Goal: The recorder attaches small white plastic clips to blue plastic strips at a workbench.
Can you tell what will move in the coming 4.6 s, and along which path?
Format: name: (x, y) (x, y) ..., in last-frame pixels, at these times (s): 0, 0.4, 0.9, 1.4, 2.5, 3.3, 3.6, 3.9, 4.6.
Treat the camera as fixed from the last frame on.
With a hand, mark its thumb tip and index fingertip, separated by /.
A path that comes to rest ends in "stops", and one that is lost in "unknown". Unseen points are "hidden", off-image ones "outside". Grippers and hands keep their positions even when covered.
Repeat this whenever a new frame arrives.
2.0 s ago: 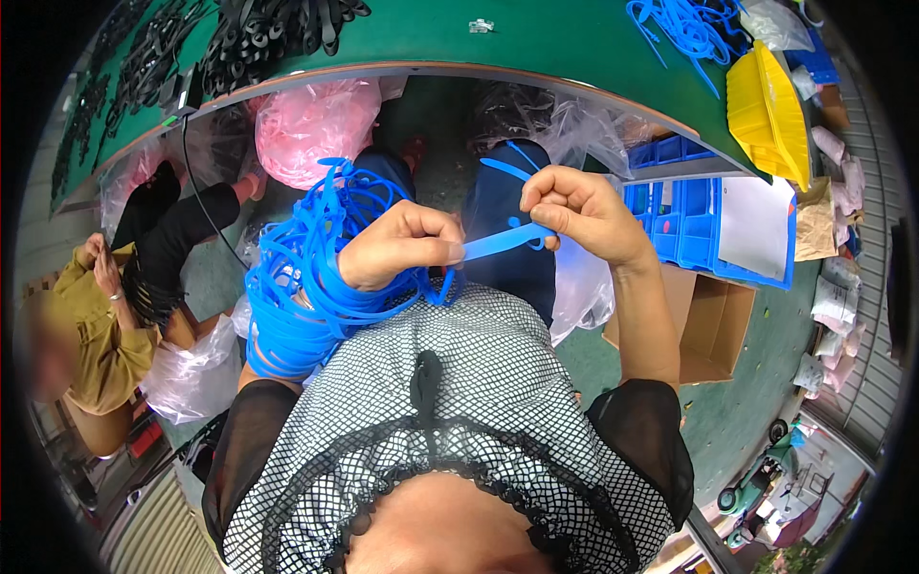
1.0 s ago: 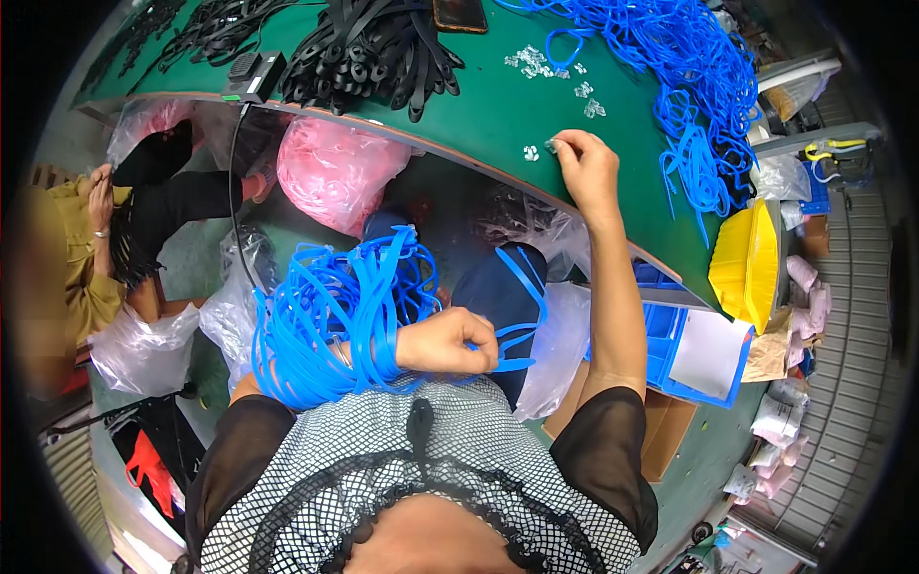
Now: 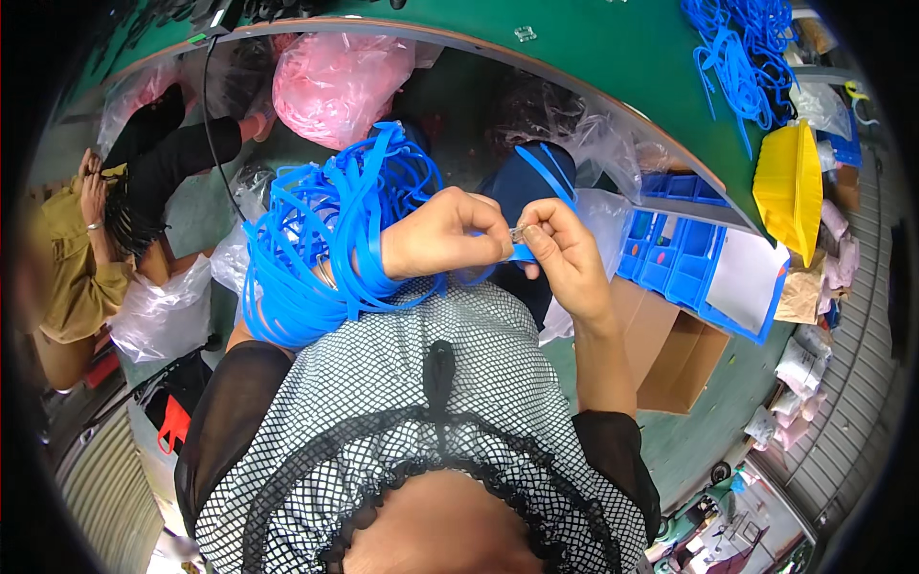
blue plastic strap with loop frame: (523, 253) (520, 268) (521, 281) (512, 264) (526, 242) (527, 243) (517, 244) (502, 260) (513, 259)
small clear plastic clip: (517, 234) (514, 253) (512, 269) (513, 260) hidden hidden (514, 234) (506, 252) hidden
left hand: (500, 253)/(501, 258) (495, 266)/(496, 268) (493, 266)/(495, 274) (493, 257)/(517, 238) (513, 236)/(522, 210) (512, 245)/(513, 229) (500, 247)/(497, 237) (495, 257)/(501, 262) (491, 265)/(500, 249)
right hand: (526, 227)/(523, 224) (523, 243)/(516, 242) (520, 264)/(512, 264) (524, 256)/(518, 268) (524, 246)/(532, 213) (539, 248)/(539, 231) (530, 242)/(530, 230) (519, 255)/(522, 239) (524, 252)/(517, 243)

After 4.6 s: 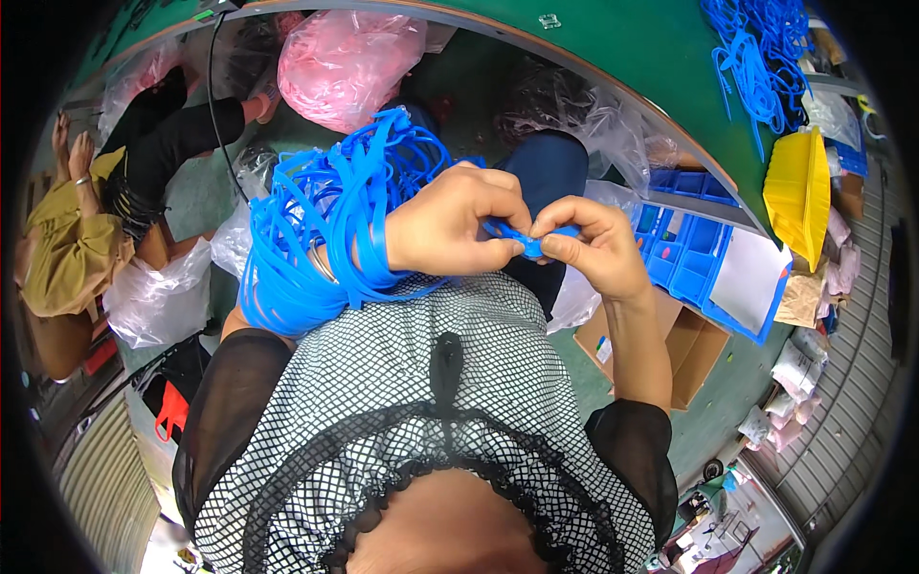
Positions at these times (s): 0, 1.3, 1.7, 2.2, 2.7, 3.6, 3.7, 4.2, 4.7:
blue plastic strap with loop frame: (531, 247) (742, 245) (658, 254) (620, 243) (551, 204) (537, 184) (531, 185) (528, 213) (545, 186)
bundle of blue plastic straps: (330, 227) (369, 202) (346, 212) (330, 224) (330, 222) (333, 226) (336, 226) (329, 227) (324, 225)
left hand: (509, 252)/(519, 236) (532, 137)/(580, 130) (442, 68)/(479, 50) (392, 65)/(428, 53) (519, 115)/(544, 120) (534, 163)/(557, 150) (536, 167)/(556, 152) (529, 163)/(529, 148) (503, 135)/(504, 138)
right hand: (543, 240)/(536, 230) (860, 331)/(859, 297) (808, 382)/(807, 374) (775, 348)/(771, 350) (623, 235)/(644, 190) (535, 225)/(579, 155) (535, 224)/(574, 155) (536, 219)/(573, 145) (544, 227)/(563, 183)

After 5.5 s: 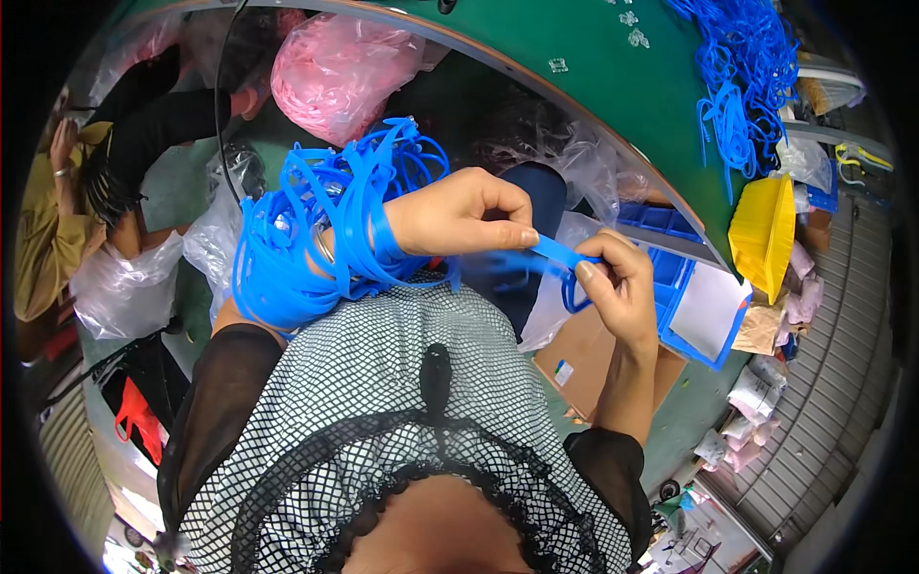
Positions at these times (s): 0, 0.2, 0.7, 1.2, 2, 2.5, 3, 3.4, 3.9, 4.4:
blue plastic strap with loop frame: (557, 254) (560, 262) (553, 261) (541, 244) (570, 280) (542, 282) (536, 307) (543, 289) (536, 294) (540, 298)
small clear plastic clip: (557, 65) (557, 65) (557, 65) (536, 61) (570, 162) (576, 273) (568, 280) (562, 285) (540, 292) (550, 298)
bundle of blue plastic straps: (327, 227) (334, 225) (348, 217) (362, 155) (357, 201) (362, 232) (369, 240) (365, 239) (357, 235) (358, 241)
left hand: (528, 243)/(514, 249) (535, 251)/(518, 246) (549, 201)/(534, 229) (530, 68)/(538, 47) (541, 156)/(555, 145) (554, 266)/(564, 259) (526, 284)/(556, 283) (550, 301)/(555, 279) (525, 302)/(519, 302) (532, 291)/(538, 302)
right hand: (574, 280)/(579, 260) (578, 275)/(576, 273) (575, 287)/(576, 284) (568, 291)/(572, 289) (616, 328)/(622, 315) (569, 291)/(574, 287) (565, 297)/(568, 294) (567, 295)/(565, 297) (549, 292)/(552, 293) (554, 298)/(558, 294)

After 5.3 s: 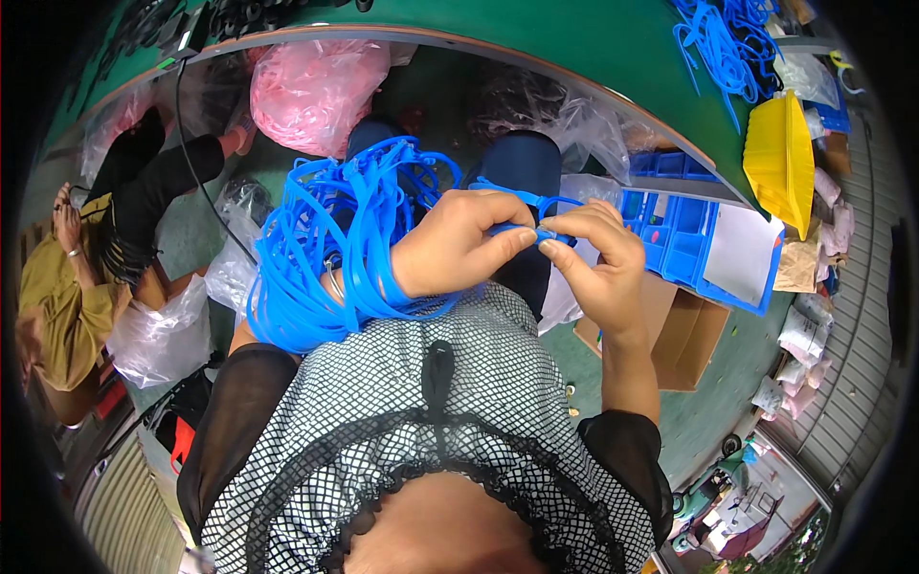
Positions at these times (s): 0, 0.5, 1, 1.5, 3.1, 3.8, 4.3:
blue plastic strap with loop frame: (543, 234) (518, 283) (538, 259) (526, 148) hidden hidden hidden
small clear plastic clip: (543, 232) (516, 284) (529, 250) (543, 116) hidden hidden hidden
blue plastic loop frame: hidden hidden hidden outside outside (536, 116) (544, 208)
bundle of blue plastic straps: (337, 247) (337, 247) (342, 252) (334, 242) (300, 213) (315, 255) (331, 242)
left hand: (527, 236)/(525, 227) (519, 263)/(523, 277) (519, 256)/(527, 244) (511, 138)/(542, 121) (449, 80)/(470, 70) (508, 127)/(535, 110) (510, 177)/(526, 179)
right hand: (544, 248)/(552, 230) (537, 294)/(535, 277) (548, 263)/(540, 244) (510, 200)/(512, 165) outside (551, 138)/(536, 121) (540, 201)/(540, 188)

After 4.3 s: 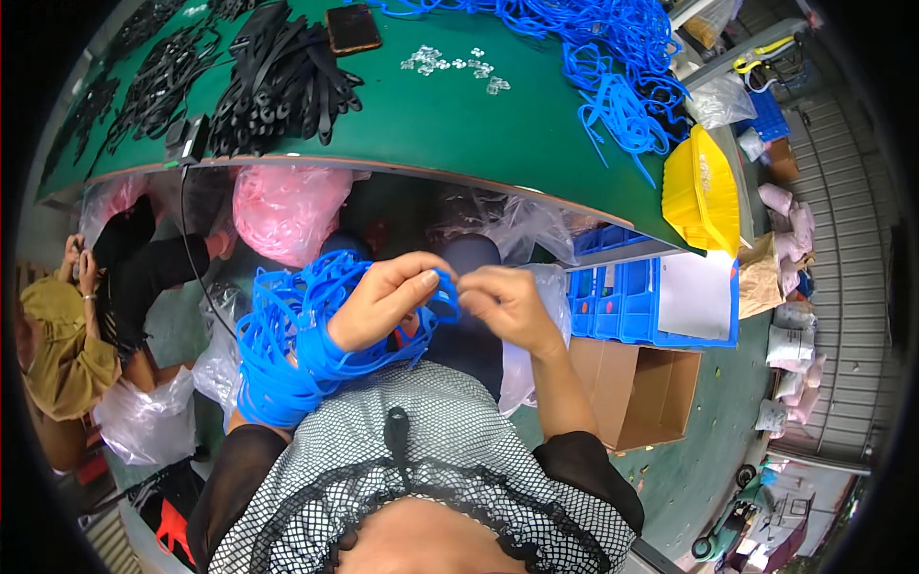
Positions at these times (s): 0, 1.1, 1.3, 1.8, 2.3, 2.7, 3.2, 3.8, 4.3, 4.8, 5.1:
blue plastic loop frame: (444, 294) (477, 278) (483, 270) (465, 293) (401, 312) (330, 324) (347, 284) (409, 315) (406, 338) stops
blue slotted plastic strap: hidden (567, 202) (558, 216) (527, 239) (498, 262) (472, 266) (505, 281) (482, 299) (456, 290) (456, 289) (447, 288)
bundle of blue plastic straps: (304, 333) (327, 320) (332, 318) (329, 322) (286, 329) (264, 347) (272, 347) (279, 350) stops
left hand: (434, 277)/(450, 277) (478, 277)/(487, 260) (487, 275)/(494, 258) (473, 308)/(480, 298) (388, 348)/(403, 341) (329, 354)/(347, 345) (339, 308)/(352, 297) (419, 298)/(440, 293) (418, 304)/(437, 313) (423, 304)/(439, 318) (431, 308)/(443, 313)
right hand: (463, 293)/(463, 283) (523, 268)/(520, 267) (500, 293)/(499, 291) (536, 254)/(529, 248) (569, 199)/(559, 191) (588, 187)/(581, 179) (684, 244)/(680, 232) (523, 305)/(524, 286) (459, 321)/(455, 300) (459, 325)/(455, 301) (447, 329)/(453, 295)

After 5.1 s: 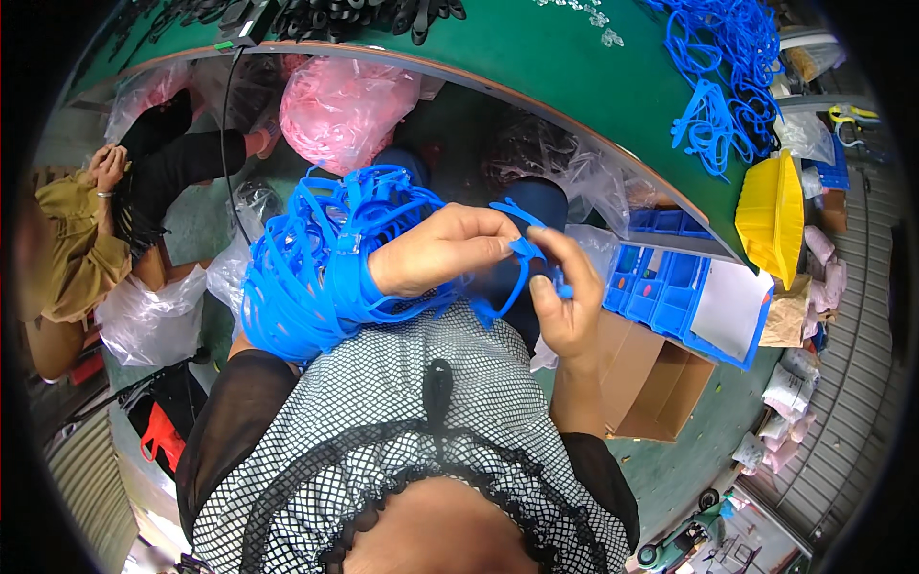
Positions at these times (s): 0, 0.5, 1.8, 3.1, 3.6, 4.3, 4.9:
blue plastic loop frame: (513, 284) (514, 273) (471, 298) hidden hidden hidden hidden
blue slotted plastic strap: (534, 230) (541, 240) (540, 274) (541, 255) (535, 257) (526, 252) (528, 305)
small clear plastic clip: hidden hidden hidden (604, 49) (602, 72) (531, 275) (528, 293)
bundle of blue plastic straps: (323, 265) (334, 260) (347, 252) (341, 248) (339, 250) (352, 255) (351, 255)
left hand: (512, 247)/(521, 256) (517, 254)/(522, 252) (496, 275)/(488, 287) (508, 308)/(512, 313) (512, 312)/(509, 317) (514, 291)/(515, 294) (507, 297)/(502, 304)
right hand: (523, 275)/(539, 239) (562, 233)/(566, 231) (578, 260)/(572, 250) (606, 58)/(605, 53) (604, 77)/(606, 69) (540, 273)/(542, 268) (539, 298)/(535, 290)

